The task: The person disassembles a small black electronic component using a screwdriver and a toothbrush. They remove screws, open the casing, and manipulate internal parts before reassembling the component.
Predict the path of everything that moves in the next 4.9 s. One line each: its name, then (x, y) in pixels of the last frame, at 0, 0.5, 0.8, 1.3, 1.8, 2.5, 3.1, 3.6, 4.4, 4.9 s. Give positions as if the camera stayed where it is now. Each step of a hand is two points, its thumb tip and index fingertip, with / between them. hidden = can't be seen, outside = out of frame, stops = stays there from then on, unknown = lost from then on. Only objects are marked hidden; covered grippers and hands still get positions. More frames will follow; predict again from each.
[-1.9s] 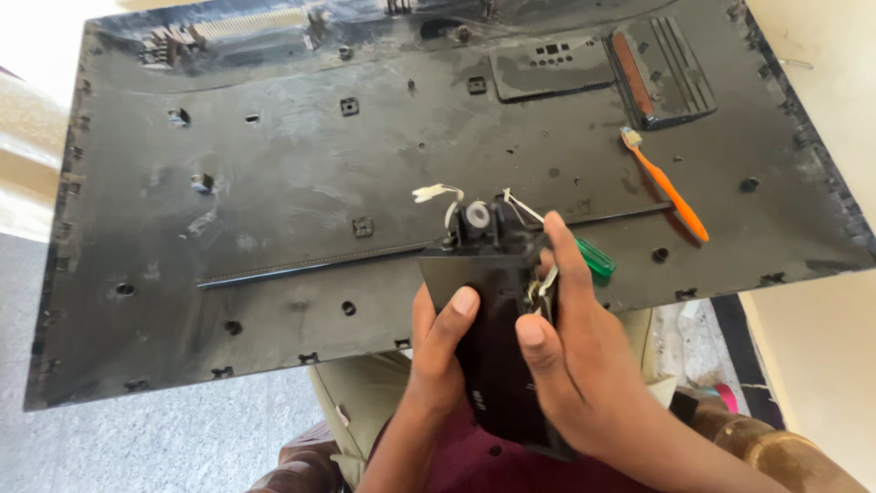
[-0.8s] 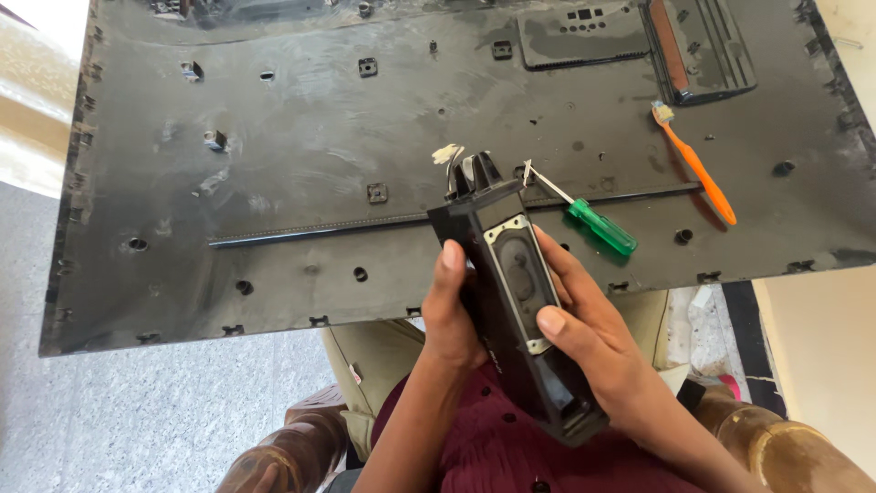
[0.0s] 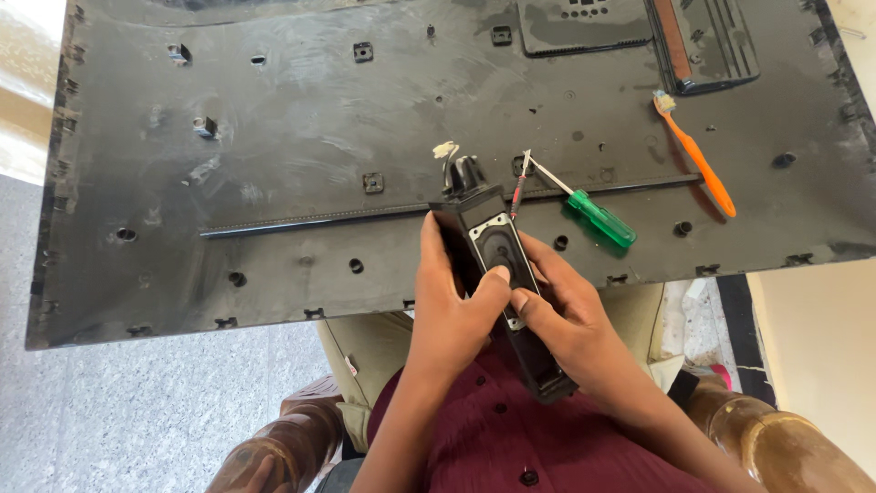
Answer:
black speaker housing: (498, 281) (479, 300) (457, 328) (451, 324) (381, 359) (407, 356) (505, 205) (472, 237) (450, 242) (450, 242)
oval metal-framed speaker driver: (504, 266) (469, 280) (442, 313) (429, 321) hidden hidden hidden (485, 260) (471, 267) (471, 267)
left hand: (497, 268)/(469, 207) (469, 263)/(458, 227) (438, 300)/(442, 266) (438, 319)/(432, 260) (302, 326)/(358, 262) (340, 307)/(410, 276) (522, 227)/(475, 132) (481, 254)/(463, 194) (410, 294)/(438, 262) (312, 352)/(350, 320)
right hand: (515, 296)/(505, 239) (488, 305)/(483, 249) (460, 338)/(456, 276) (457, 356)/(453, 280) (597, 154)/(608, 137) (548, 123)/(547, 115) (542, 135)/(547, 119) (704, 109)/(710, 106) (575, 247)/(572, 234) (440, 397)/(427, 375)

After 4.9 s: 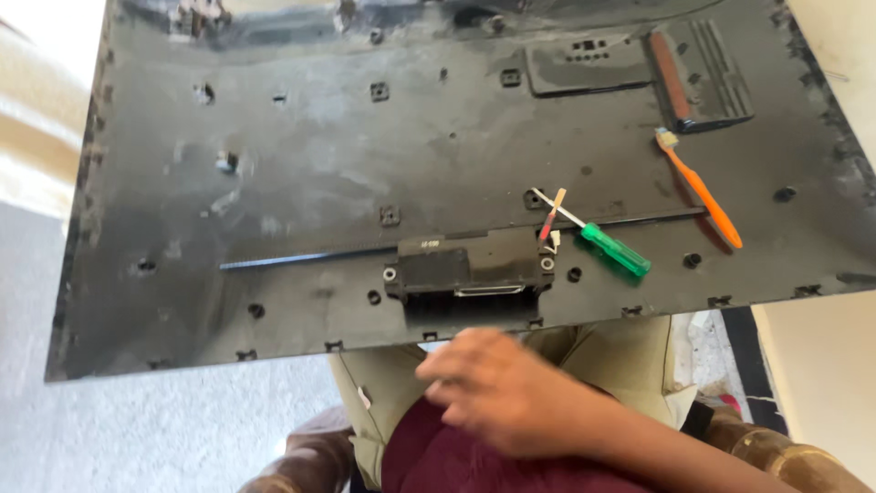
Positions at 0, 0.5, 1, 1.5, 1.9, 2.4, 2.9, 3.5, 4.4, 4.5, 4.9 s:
black speaker housing: (469, 267) (469, 267) (469, 267) (469, 267) (469, 267) (469, 267) (451, 261) (470, 310) (485, 362) (486, 364) (466, 370)
oval metal-framed speaker driver: (490, 290) (490, 290) (490, 290) (490, 290) (490, 290) (490, 290) (485, 279) (459, 273) (509, 360) stops
red and black metal pry tool: (550, 219) (550, 219) (550, 219) (550, 219) (550, 198) (576, 183) (611, 243) (563, 271) (579, 296) (578, 304) (559, 328)
left hand: (325, 376)/(361, 344) (272, 409)/(302, 372) (277, 401)/(297, 367) (289, 389)/(293, 358) (313, 343)/(297, 315) (324, 343)/(282, 316) (493, 291)/(494, 211) (410, 241)/(481, 255) (474, 340)/(454, 269) (479, 339)/(459, 278) (483, 345)/(439, 290)
right hand: (455, 420)/(443, 398) (602, 287)/(599, 268) (624, 264)/(623, 246) (607, 263)/(607, 244) (526, 224)/(547, 220) (559, 185)/(572, 189) (598, 250)/(601, 236) (563, 276)/(564, 251) (604, 316)/(605, 308) (598, 327)/(596, 316) (585, 357)/(585, 339)

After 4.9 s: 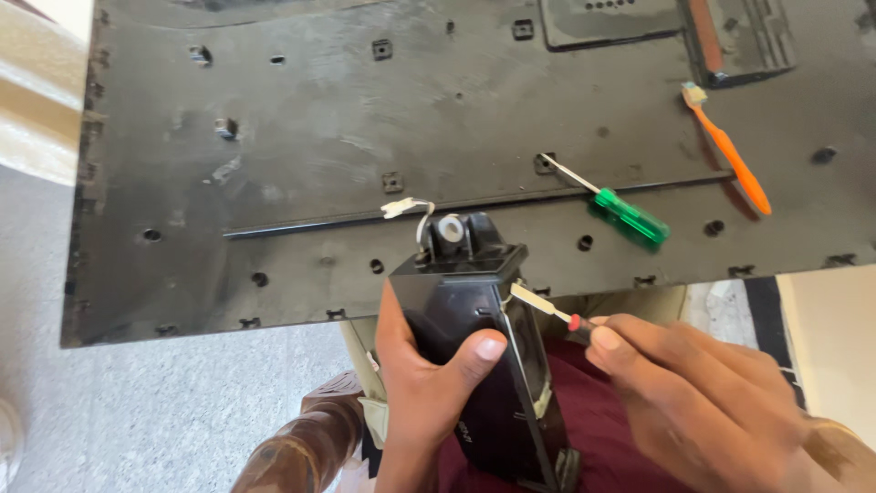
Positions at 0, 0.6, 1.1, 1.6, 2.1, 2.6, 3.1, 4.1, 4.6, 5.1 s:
black speaker housing: (479, 359) (504, 360) (506, 362) (513, 362) (532, 371) (550, 369) (532, 357) (506, 345) (496, 335) (483, 327)
oval metal-framed speaker driver: (528, 353) (562, 378) (566, 380) (574, 380) (589, 370) (603, 361) (590, 319) (594, 342) (581, 338) (538, 292)
red and black metal pry tool: (580, 326) (622, 359) (636, 364) (667, 350) (730, 348) (793, 397) (634, 333) (627, 318) (610, 301) (623, 295)
left hand: (496, 335)/(452, 273) (538, 355)/(471, 271) (544, 366)/(471, 275) (569, 375)/(484, 268) (603, 396)/(500, 267) (597, 343)/(539, 255) (572, 328)/(498, 255) (525, 304)/(488, 256) (510, 298)/(472, 255) (478, 293)/(439, 265)
right hand: (610, 350)/(610, 332) (624, 375)/(647, 360) (632, 372)/(664, 362) (681, 373)/(706, 360) (768, 378)/(758, 337) (757, 297)/(810, 314) (589, 363)/(602, 336) (620, 337)/(581, 321) (613, 313)/(579, 313) (643, 320)/(628, 274)

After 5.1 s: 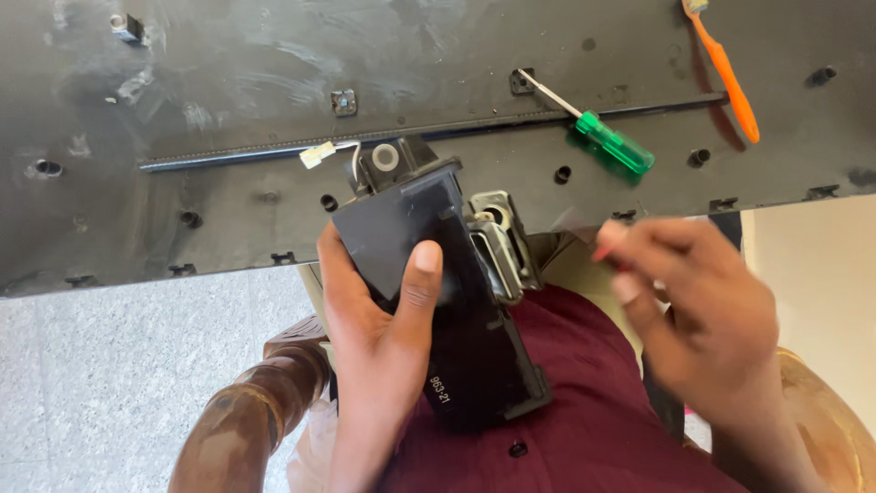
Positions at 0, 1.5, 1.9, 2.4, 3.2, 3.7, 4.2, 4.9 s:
black speaker housing: (438, 290) (411, 309) (424, 298) (424, 313) (429, 306) (439, 313) (421, 300) (359, 205)
oval metal-framed speaker driver: (502, 246) (468, 252) (478, 241) (472, 251) (472, 234) (489, 257) (452, 236) (420, 154)
red and black metal pry tool: (602, 252) (530, 232) (533, 309) (528, 311) (549, 285) (573, 316) (634, 152) (617, 179)
green-handled screwdriver: (594, 129) (594, 129) (594, 129) (594, 129) (594, 129) (594, 129) (588, 131) (483, 201)
left hand: (428, 253)/(382, 218) (351, 277)/(391, 248) (382, 263)/(403, 224) (349, 277)/(410, 247) (365, 264)/(414, 241) (373, 278)/(418, 252) (351, 252)/(389, 237) (312, 144)/(340, 130)
right hand: (622, 277)/(608, 225) (531, 270)/(505, 223) (521, 229)/(499, 268) (510, 232)/(474, 271) (561, 287)/(537, 277) (598, 326)/(572, 331) (593, 165)/(605, 145) (591, 202)/(595, 166)

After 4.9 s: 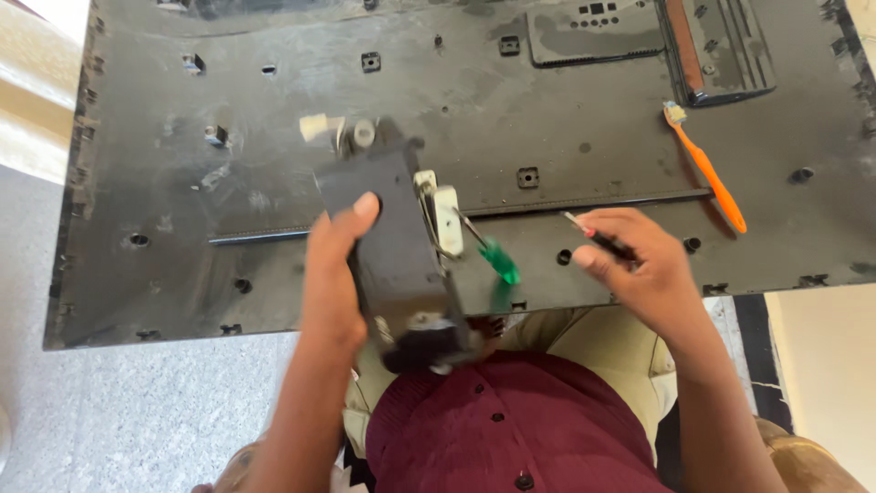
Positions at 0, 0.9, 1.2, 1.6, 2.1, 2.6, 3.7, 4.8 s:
black speaker housing: (394, 253) (213, 61) (226, 67) (251, 85) outside outside (295, 8) (350, 188)
oval metal-framed speaker driver: (443, 216) (327, 73) (355, 78) (368, 89) outside outside (378, 30) (386, 154)
red and black metal pry tool: (606, 242) (378, 194) (397, 173) (416, 172) (361, 106) (430, 12) (369, 153) (424, 198)
green-handled screwdriver: (490, 252) (398, 150) (427, 168) (444, 166) (399, 112) hidden (405, 189) (425, 226)
left hand: (365, 207)/(384, 197) outside outside (337, 16)/(239, 4) outside outside (348, 12)/outside (286, 124)/(327, 115)
right hand: (585, 261)/(588, 232) (374, 203)/(379, 155) (676, 180)/(719, 150) (708, 212)/(732, 201) (771, 253)/(785, 243) (770, 263)/(779, 254) (683, 256)/(692, 240) (407, 200)/(382, 185)

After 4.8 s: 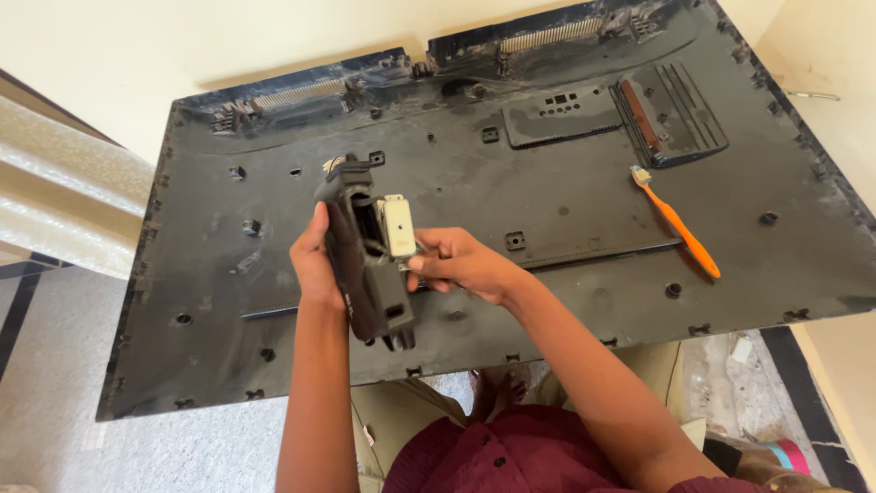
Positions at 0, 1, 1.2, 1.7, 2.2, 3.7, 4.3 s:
black speaker housing: (367, 257) (377, 354) (406, 369) (442, 388) (433, 394) (455, 405) (459, 411)
oval metal-framed speaker driver: (397, 227) (388, 294) (428, 315) (464, 331) (448, 346) (511, 396) (491, 389)
red and black metal pry tool: (419, 255) (386, 261) (378, 263) stops
green-handled screwdriver: (422, 278) (368, 227) (347, 247) stops
left hand: (315, 209)/(348, 200) (299, 318)/(339, 279) (352, 328)/(375, 307) (409, 352)/(419, 329) (404, 348)/(411, 314) (455, 394)/(446, 340) (420, 368)/(444, 342)
right hand: (414, 264)/(393, 252) (378, 247)/(390, 217) (424, 321)/(420, 284) (468, 337)/(458, 292) (465, 385)/(461, 284) (486, 486)/(504, 327) (468, 464)/(503, 321)

